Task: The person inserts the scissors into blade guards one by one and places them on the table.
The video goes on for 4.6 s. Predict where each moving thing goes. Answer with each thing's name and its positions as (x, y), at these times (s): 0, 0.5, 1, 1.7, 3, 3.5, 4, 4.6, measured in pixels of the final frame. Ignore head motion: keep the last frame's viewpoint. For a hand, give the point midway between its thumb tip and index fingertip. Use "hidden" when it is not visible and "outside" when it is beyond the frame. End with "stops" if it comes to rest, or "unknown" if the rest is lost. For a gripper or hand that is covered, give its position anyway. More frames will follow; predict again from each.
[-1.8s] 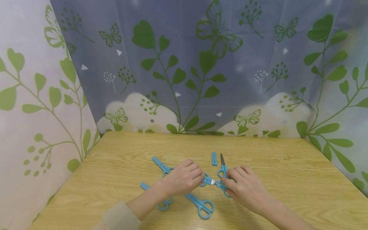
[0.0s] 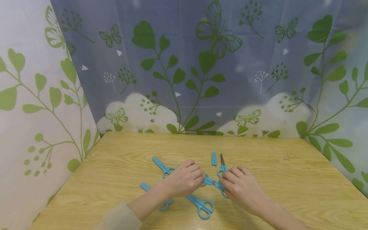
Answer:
blue-handled scissors: (219, 186) (219, 186) (218, 187) (217, 187) (224, 192) (236, 201) (239, 209) (238, 209)
blue blade guard: (207, 181) (207, 182) (208, 182) (208, 183) (215, 188) (225, 194) (227, 202) (227, 202)
left hand: (203, 176) (204, 177) (204, 177) (204, 177) (210, 184) (217, 187) (217, 194) (220, 195)
right hand: (221, 181) (220, 181) (220, 181) (220, 181) (225, 188) (237, 198) (240, 207) (240, 209)

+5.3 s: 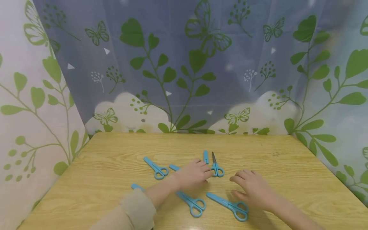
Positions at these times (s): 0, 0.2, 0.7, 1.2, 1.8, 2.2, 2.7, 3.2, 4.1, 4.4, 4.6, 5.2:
blue-handled scissors: (215, 165) (215, 165) (215, 165) (215, 165) (215, 166) (215, 167) (215, 166) (220, 165) (221, 164) stops
left hand: (208, 176) (205, 167) (201, 153) (204, 151) (205, 159) (202, 160) (199, 160) (200, 160) (199, 153) stops
right hand: (228, 183) (227, 175) (223, 160) (218, 156) (214, 165) (217, 165) (217, 165) (223, 165) (224, 163) stops

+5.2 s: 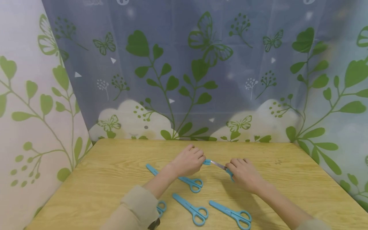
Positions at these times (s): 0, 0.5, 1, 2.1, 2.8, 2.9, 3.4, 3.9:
blue-handled scissors: (226, 169) (226, 169) (224, 169) (220, 172) (217, 172) (215, 173) (214, 173) (212, 174)
blue blade guard: (206, 162) (202, 162) (200, 164) (200, 167) (202, 170) stops
left hand: (201, 158) (198, 159) (196, 161) (197, 163) (198, 165) stops
right hand: (227, 167) (227, 167) (223, 166) (219, 170) (216, 169) (216, 170) (213, 170) (212, 171)

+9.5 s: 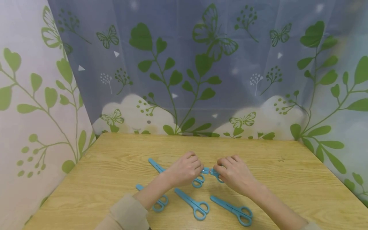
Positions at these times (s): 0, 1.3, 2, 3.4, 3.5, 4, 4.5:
blue-handled scissors: (214, 172) (213, 173) (213, 173) (217, 170) (218, 171) (226, 176) (231, 179)
blue blade guard: (205, 171) (205, 171) (205, 172) (209, 167) (211, 167) (218, 172) (222, 175)
left hand: (200, 165) (200, 165) (200, 165) (205, 163) (206, 162) (211, 167) (213, 174)
right hand: (215, 168) (215, 169) (214, 169) (217, 169) (218, 170) (227, 174) (232, 177)

